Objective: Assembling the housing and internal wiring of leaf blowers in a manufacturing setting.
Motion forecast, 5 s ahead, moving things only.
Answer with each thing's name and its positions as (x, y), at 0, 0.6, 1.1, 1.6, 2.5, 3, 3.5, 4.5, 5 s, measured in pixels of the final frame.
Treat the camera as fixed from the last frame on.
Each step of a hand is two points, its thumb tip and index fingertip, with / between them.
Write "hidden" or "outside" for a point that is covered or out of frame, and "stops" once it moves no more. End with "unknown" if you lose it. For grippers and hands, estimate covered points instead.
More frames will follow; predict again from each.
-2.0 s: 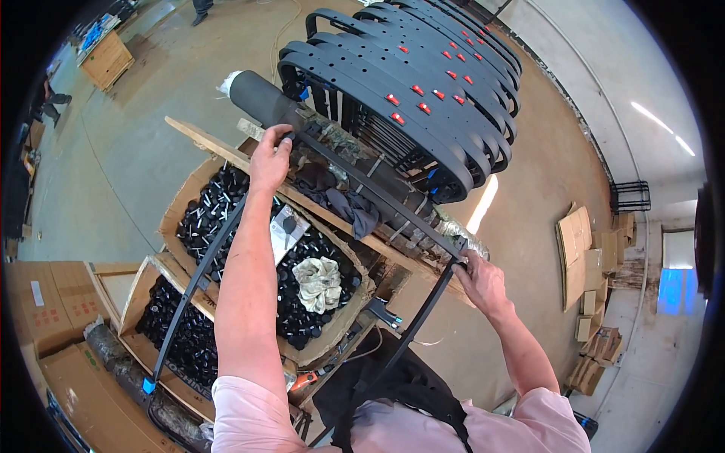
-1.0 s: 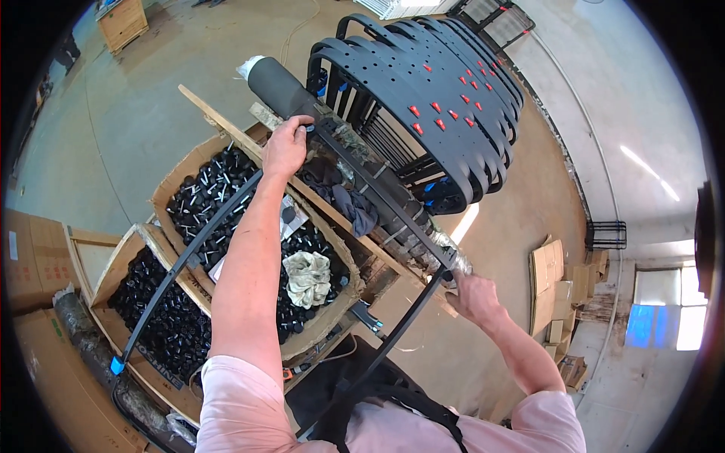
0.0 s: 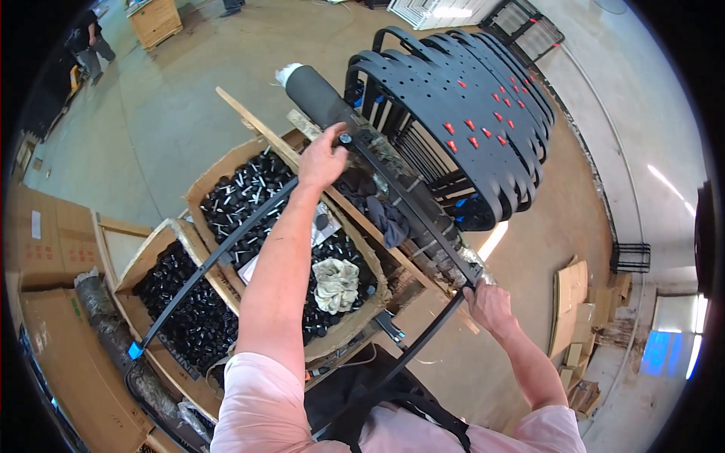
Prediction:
black tubular metal frame with blue clips: (208, 263) (208, 270) (203, 273) (214, 265) (218, 263) (202, 270) (202, 270) (202, 270) (196, 271)
black knob with threaded bolt: hidden hidden hidden hidden hidden (260, 241) (273, 360) (288, 417) (333, 417)
black knob with threaded bolt: hidden hidden hidden hidden hidden (275, 230) (246, 286) (195, 243) (186, 239)
left hand: (346, 147)/(343, 126) (336, 131)/(314, 111) (345, 142)/(317, 136) (362, 143)/(344, 136) (266, 171)/(259, 167) (270, 233)/(270, 236) (266, 356)/(279, 348) (281, 417)/(285, 408) (339, 421)/(330, 409)
right hand: (469, 292)/(481, 290) (467, 290)/(480, 297) (466, 289)/(479, 294) (469, 287)/(482, 295) (469, 288)/(479, 296) (388, 278)/(378, 249) (248, 296)/(236, 282) (193, 253)/(207, 234) (185, 251)/(200, 233)

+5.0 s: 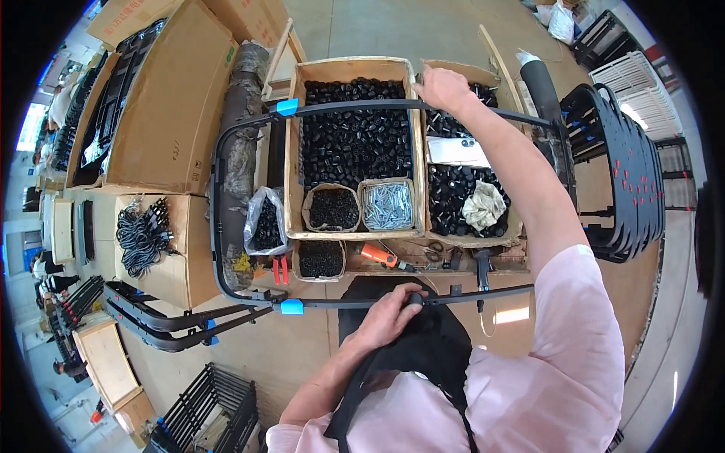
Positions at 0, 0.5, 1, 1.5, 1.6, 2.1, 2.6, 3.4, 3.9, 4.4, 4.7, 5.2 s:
black knob with threaded bolt: (415, 300) (438, 308) (438, 301) (443, 298) (446, 299) (447, 299) (449, 296) (437, 300) (439, 299) (422, 308) (417, 304) (408, 304)
black knob with threaded bolt: (419, 79) (421, 86) (421, 91) (421, 91) (421, 91) (421, 92) (428, 93) stops
left hand: (418, 306)/(418, 291) (438, 315)/(442, 298) (437, 309)/(443, 295) (440, 306)/(442, 297) (444, 306)/(445, 296) (444, 305)/(445, 296) (448, 308)/(449, 297) (444, 308)/(449, 296) (442, 306)/(438, 296) (422, 303)/(428, 297) (413, 295)/(420, 288) (403, 294)/(410, 290)
right hand: (414, 84)/(429, 86) (427, 92)/(431, 84) (420, 87)/(435, 88) (418, 91)/(430, 91) (416, 91)/(431, 92) (420, 90)/(438, 93) (436, 104)/(439, 95) (445, 93)/(444, 90) (442, 95)/(441, 93) (441, 94)/(440, 91) (445, 97)/(446, 94) (447, 99)/(446, 97)

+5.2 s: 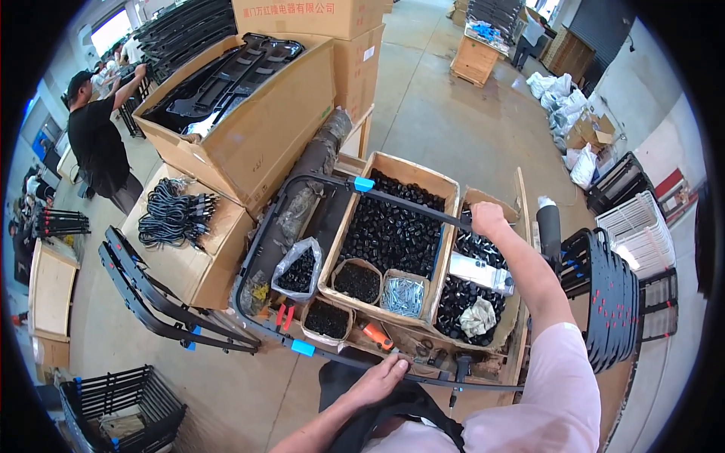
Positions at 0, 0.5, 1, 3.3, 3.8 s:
black tubular metal frame with blue clips: (446, 219) (446, 220) (458, 228) (432, 226) (419, 227)
black knob with threaded bolt: (404, 375) (405, 373) (424, 368) hidden hidden
left hand: (405, 364)/(408, 365) (413, 382)/(411, 362) (426, 374)/(422, 360) (401, 370)/(405, 354) (317, 343)/(314, 337)
right hand: (477, 223)/(476, 221) (459, 222)/(467, 213) (427, 376)/(433, 360) (431, 379)/(446, 367) (437, 388)/(457, 384)

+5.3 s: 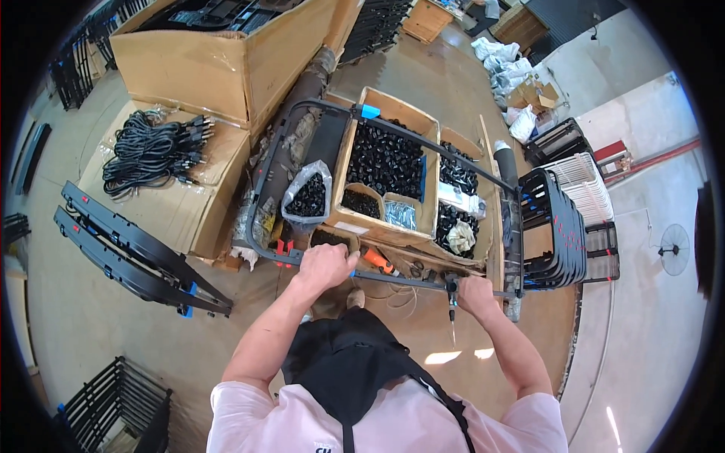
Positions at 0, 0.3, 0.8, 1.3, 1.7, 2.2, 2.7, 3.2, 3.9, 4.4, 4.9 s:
black tubular metal frame with blue clips: (437, 148) (439, 152) (427, 139) (414, 137) (441, 153) (428, 152) (427, 149) (435, 152) stops
black power cord: hidden hidden hidden hidden (183, 160) (126, 193) (99, 164) (159, 46) (428, 237) (419, 255) (407, 251)
left hand: (356, 253)/(340, 258) (354, 253)/(339, 258) (359, 248)/(346, 246) (308, 247)/(302, 242) (188, 155)/(186, 161) (119, 192)/(125, 192) (112, 146)/(118, 153) (157, 40)/(173, 47) (436, 218)/(437, 234) (426, 251)/(424, 272) (363, 286)/(357, 298)
right hand: (463, 289)/(463, 287) (464, 291)/(461, 286) (459, 285)/(458, 277) (446, 287)/(442, 272) (442, 288)/(444, 270) (434, 288)/(441, 286) (431, 286)/(439, 285) (438, 286)/(447, 284) (455, 208)/(426, 203) (483, 172)/(476, 172) (486, 162)/(471, 161)

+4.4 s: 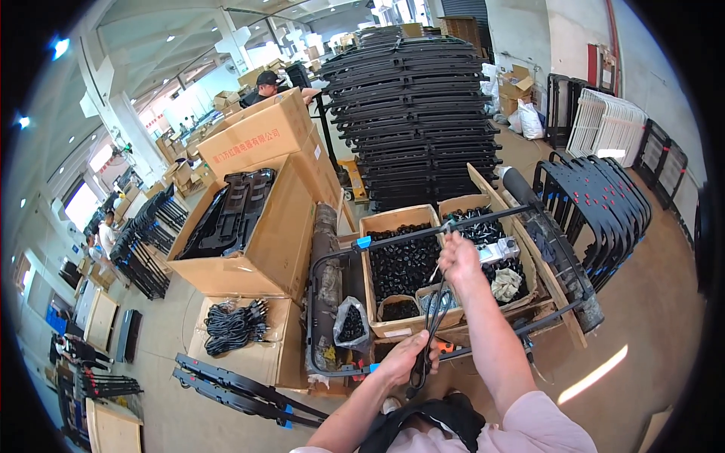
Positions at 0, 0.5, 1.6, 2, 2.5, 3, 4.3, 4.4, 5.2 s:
black power cord: (428, 334) (410, 337) (408, 336) (406, 366) (365, 413) (366, 405) (351, 398) stops
left hand: (425, 330)/(435, 345) (392, 375)/(396, 385) (373, 346)/(370, 327) (372, 351)/(378, 340) (341, 391)/(352, 387) (350, 385)/(360, 386) (334, 389)/(340, 388) (330, 397)/(335, 394) (355, 412)/(362, 415)
right hand: (458, 231)/(450, 237) (437, 231)/(427, 239) (418, 339)/(403, 348) (415, 368)/(404, 375) (376, 418)/(371, 421) (370, 411)/(368, 415) (360, 402)/(358, 409) (358, 400)/(357, 407) (352, 364)/(367, 365)

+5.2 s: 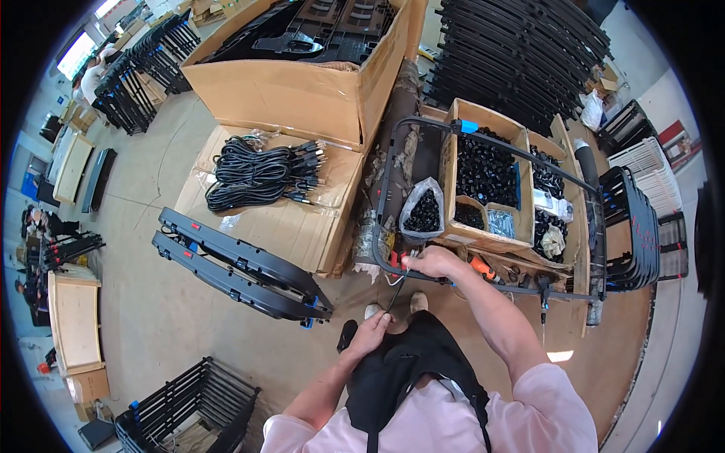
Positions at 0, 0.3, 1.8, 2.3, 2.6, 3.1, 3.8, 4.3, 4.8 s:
black power cord: (394, 298) (392, 296) (395, 258) (398, 256) (400, 254) (401, 251) (398, 260) stops
small black plastic cord clip: hidden hidden hidden hidden (424, 218) (423, 205) (395, 288) (419, 302) (397, 282)
left hand: (388, 316)/(391, 321) (386, 321)/(391, 324) (401, 284)/(404, 290) (400, 283)/(407, 286) (402, 282)/(408, 285) (403, 280)/(409, 283) (407, 290)/(406, 280) (400, 281)/(405, 286) (395, 282)/(395, 286)
right hand: (411, 261)/(421, 265) (403, 256)/(405, 263) (388, 225)/(394, 230) (428, 219)/(424, 215) (429, 223)/(425, 215) (425, 207)/(420, 205) (401, 294)/(398, 290) (423, 306)/(422, 306) (404, 281)/(400, 283)

